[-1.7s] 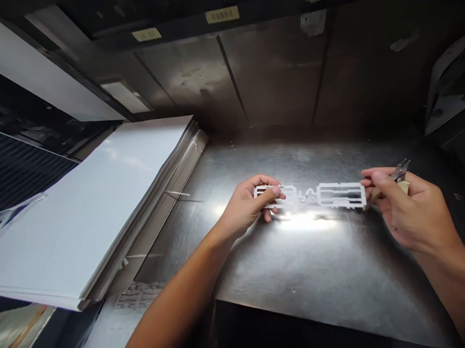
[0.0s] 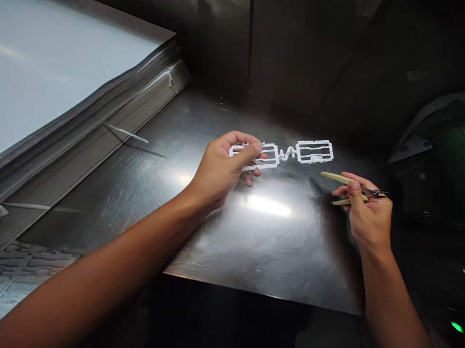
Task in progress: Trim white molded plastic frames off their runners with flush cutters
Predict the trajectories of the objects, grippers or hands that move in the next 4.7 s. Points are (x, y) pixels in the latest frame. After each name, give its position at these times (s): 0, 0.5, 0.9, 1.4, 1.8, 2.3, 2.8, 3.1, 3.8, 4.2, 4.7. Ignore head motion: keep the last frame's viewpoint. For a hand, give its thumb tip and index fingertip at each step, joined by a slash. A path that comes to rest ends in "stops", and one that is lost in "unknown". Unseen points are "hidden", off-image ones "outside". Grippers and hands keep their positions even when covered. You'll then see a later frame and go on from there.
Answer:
flush cutters with cream handles: (356, 190) (347, 192) (344, 192) (342, 191) (345, 192) (343, 192) (337, 194) (349, 190) (355, 202) (345, 192) (344, 189)
white molded plastic frame with runner: (315, 152) (314, 153) (312, 155) (312, 160) (307, 160) (306, 157) (305, 155) (311, 153) (306, 160) (302, 162) (296, 153)
left hand: (267, 147)/(257, 147) (267, 146)/(259, 146) (267, 149)/(259, 148) (267, 152)/(259, 150) (267, 153)/(260, 152) (263, 149)/(261, 151) (261, 149)/(259, 150) (260, 148)/(259, 146) (263, 149)/(261, 150) (266, 152)/(261, 152) (256, 145)/(258, 145)
right hand: (349, 177)/(340, 174) (340, 182)/(335, 179) (341, 183)/(336, 206) (338, 180)/(336, 209) (344, 180)/(339, 208) (341, 184)/(336, 210) (325, 190)/(329, 211) (330, 188)/(336, 195) (362, 201)/(353, 213) (355, 191)/(349, 204) (348, 190)/(346, 204)

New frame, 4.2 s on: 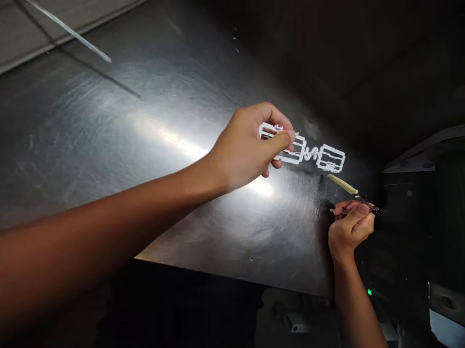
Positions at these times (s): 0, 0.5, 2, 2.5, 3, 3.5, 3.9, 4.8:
flush cutters with cream handles: (355, 198) (354, 195) (368, 202) (345, 186) (318, 201) (321, 198) (314, 199) (311, 194)
white molded plastic frame: (283, 143) (285, 129) (294, 118) (271, 142) (263, 147) stops
white molded plastic frame with runner: (331, 159) (332, 146) (318, 101) (316, 148) (312, 166) stops
left hand: (296, 136)/(291, 134) (287, 122)/(289, 123) (289, 124)/(302, 122) (279, 145)/(283, 146) (330, 214)/(301, 218) (341, 203)/(306, 215) (328, 204)/(297, 214) (319, 195)/(289, 209)
right hand: (369, 202)/(351, 209) (360, 199)/(349, 209) (390, 201)/(362, 211) (377, 184)/(341, 198) (342, 204)/(307, 225) (325, 200)/(294, 217) (318, 202)/(289, 220) (321, 202)/(289, 223)

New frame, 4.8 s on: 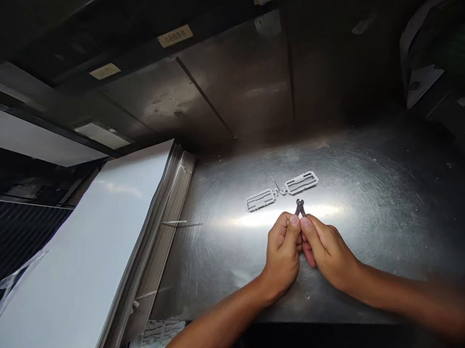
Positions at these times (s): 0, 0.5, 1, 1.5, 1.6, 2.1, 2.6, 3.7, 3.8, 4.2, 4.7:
flush cutters with cream handles: (300, 213) (298, 216) (291, 211) (298, 198) (297, 198) (299, 203) (299, 205) (337, 196) (327, 199) (308, 209) (305, 212)
white molded plastic frame: (261, 200) (261, 200) (261, 200) (261, 200) (261, 200) (261, 200) (261, 200) (260, 186) (252, 190) (258, 206) (269, 212)
white molded plastic frame with runner: (302, 183) (302, 183) (302, 183) (302, 183) (302, 183) (302, 183) (302, 183) (285, 160) (272, 151) (312, 152) (333, 166)
left hand: (298, 213)/(299, 234) (288, 216)/(291, 235) (276, 225)/(297, 229) (288, 207)/(306, 223) (287, 203)/(301, 222) (289, 203)/(296, 222) (290, 205)/(295, 225) (258, 189)/(258, 193) (246, 182)/(253, 191) (252, 194)/(258, 198) (262, 198)/(270, 203)
right hand: (301, 217)/(306, 245) (300, 227)/(306, 247) (304, 219)/(304, 231) (311, 202)/(311, 210) (311, 202)/(310, 215) (305, 212)/(315, 236) (302, 217)/(313, 241) (349, 177)/(322, 193) (341, 186)/(314, 201) (311, 209)/(313, 229) (308, 216)/(296, 217)

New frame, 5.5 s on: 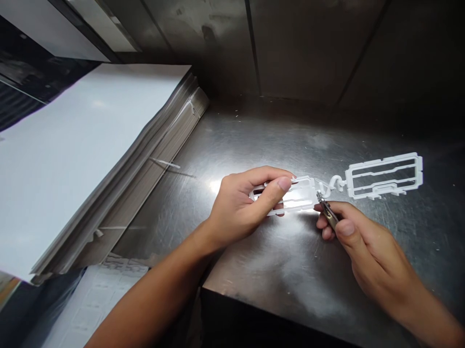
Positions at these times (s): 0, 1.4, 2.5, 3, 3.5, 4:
flush cutters with cream handles: (328, 212) (289, 236) (395, 201) (340, 201) stops
white molded plastic frame: (285, 196) (259, 235) stops
white molded plastic frame with runner: (384, 177) (320, 197) (305, 183) (299, 169) (304, 174) (306, 179)
left hand: (293, 178)/(299, 185) (310, 208)/(302, 217) (303, 179)/(287, 183) (299, 172)/(269, 176) (299, 179)/(275, 181) (303, 181)/(277, 183)
right hand: (333, 218)/(314, 215) (285, 248)/(301, 261) (352, 198)/(359, 194) (339, 206)/(329, 182) (347, 206)/(336, 180) (349, 206)/(338, 179)

